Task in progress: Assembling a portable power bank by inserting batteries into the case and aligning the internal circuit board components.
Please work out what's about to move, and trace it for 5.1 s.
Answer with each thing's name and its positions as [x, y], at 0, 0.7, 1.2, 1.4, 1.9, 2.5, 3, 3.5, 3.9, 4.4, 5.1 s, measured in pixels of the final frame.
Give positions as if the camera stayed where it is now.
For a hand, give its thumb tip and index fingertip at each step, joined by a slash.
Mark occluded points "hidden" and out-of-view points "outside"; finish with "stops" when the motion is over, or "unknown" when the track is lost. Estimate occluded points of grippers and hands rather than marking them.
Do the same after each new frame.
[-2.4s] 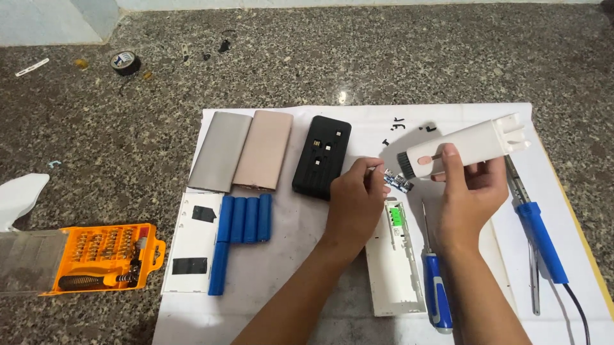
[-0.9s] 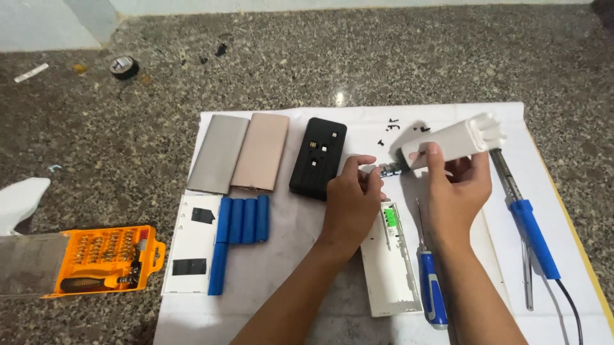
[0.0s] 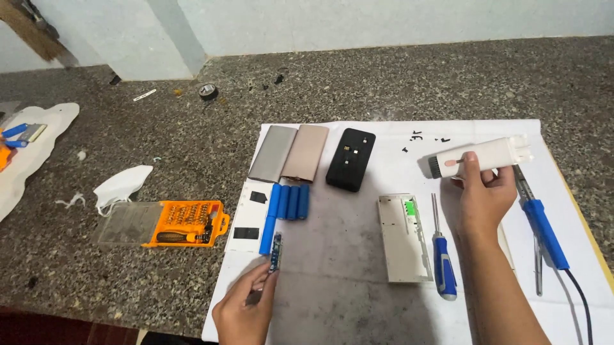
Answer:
white cleaning brush tool: [480, 157] [473, 158] [475, 157] [475, 157] [477, 156] [474, 161] [475, 162] [467, 165] [465, 164] [464, 161] [427, 151]
small circuit board with USB ports: [275, 253] [278, 238] stops
small green plastic piece: [410, 208] [410, 208] [410, 208] [410, 208] [410, 208] [415, 209] [389, 207] [363, 206] [353, 237] [356, 240] [352, 244]
left hand: [275, 276]/[267, 263] [271, 270]/[290, 252] [273, 270]/[283, 251] [337, 264]/[339, 247] [411, 222]/[413, 203] [414, 216]/[415, 202] [412, 211]/[412, 201] [360, 209]/[355, 200] [352, 244]/[350, 227] [358, 247]/[355, 231] [348, 250]/[348, 237]
right hand: [471, 154]/[478, 156] [465, 156]/[472, 158] [465, 155]/[471, 158] [466, 155]/[473, 157] [468, 153]/[479, 152] [468, 157]/[504, 152] [468, 159]/[525, 154] [461, 165]/[489, 150] [462, 166]/[476, 156] [453, 163]/[497, 155] [434, 170]/[447, 150]

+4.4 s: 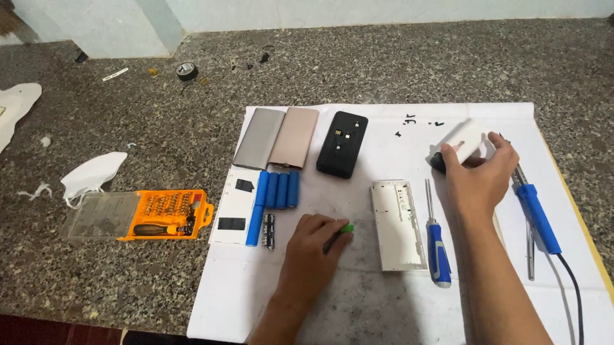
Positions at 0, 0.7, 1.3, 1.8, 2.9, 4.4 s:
white cleaning brush tool: [459, 145] [420, 134] [377, 232] [357, 245] [348, 263] [350, 262]
small green plastic piece: [347, 228] [343, 232] [322, 265] hidden [322, 263] hidden
left hand: [350, 236]/[346, 219] [340, 238]/[340, 225] [322, 272]/[315, 260] [314, 274]/[311, 266] [318, 272]/[316, 262] [321, 272]/[319, 260]
right hand: [447, 146]/[492, 138] [427, 154]/[440, 133] [344, 258]/[357, 236] [327, 261]/[344, 258] [339, 269]/[344, 246] [335, 277]/[348, 261]

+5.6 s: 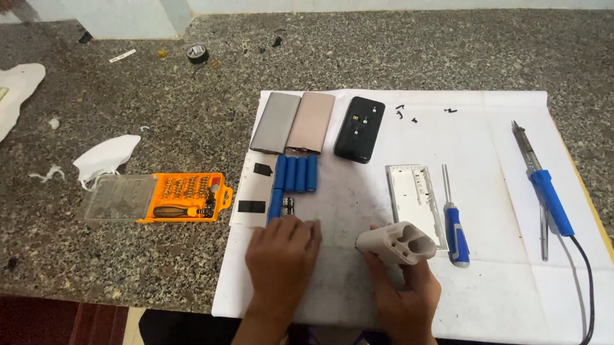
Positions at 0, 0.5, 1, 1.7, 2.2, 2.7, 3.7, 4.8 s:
white cleaning brush tool: [395, 243] [402, 235] [516, 156] [476, 165] [514, 158] [535, 203] [426, 210] [431, 201]
open white power bank case: [415, 205] [415, 205] [415, 205] [415, 205] [394, 218] [383, 227] [376, 235] [379, 233]
left hand: [318, 222]/[309, 226] [322, 229]/[316, 225] [325, 255]/[320, 246] [377, 258]/[365, 246] [419, 268]/[382, 243] [389, 265]/[357, 220] [381, 270]/[351, 216] [380, 253]/[352, 214]
right hand: [370, 257]/[391, 234] [377, 258]/[390, 246] [504, 171]/[534, 141] [469, 183]/[489, 158] [518, 180]/[543, 158] [508, 201]/[530, 182] [384, 212]/[396, 210] [389, 198]/[401, 195]

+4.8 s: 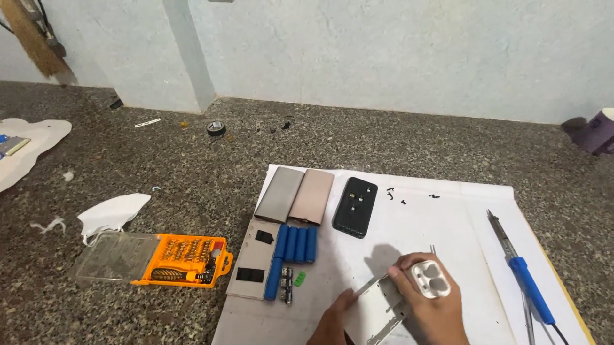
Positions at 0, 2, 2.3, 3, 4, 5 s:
white cleaning brush tool: [425, 281] [395, 300] [406, 289] [414, 287] [523, 302] [470, 251]
open white power bank case: [374, 311] [365, 313] [369, 317] [367, 321] [347, 290] [332, 276]
left hand: [377, 333]/[348, 289] [360, 323]/[347, 291] [375, 340]/[345, 290] outside/[345, 291] [386, 343]/[339, 292] [301, 308]/[275, 281]
right hand: [386, 275]/[398, 273] [364, 290]/[375, 293] [374, 282]/[382, 284] [373, 284]/[385, 282] [504, 261]/[539, 268] [467, 272]/[474, 242]

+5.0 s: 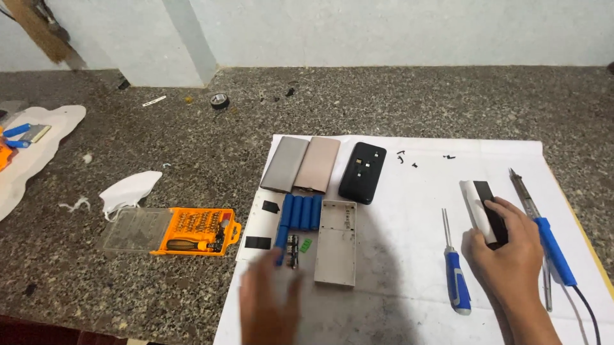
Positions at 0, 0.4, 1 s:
blue cylindrical battery: [280, 244] [279, 244] [390, 265]
left hand: [305, 272]/[280, 248] [286, 255]/[273, 232] [391, 282]/[376, 255]
right hand: [480, 234]/[488, 203] [479, 233]/[490, 205] [503, 223]/[512, 208]

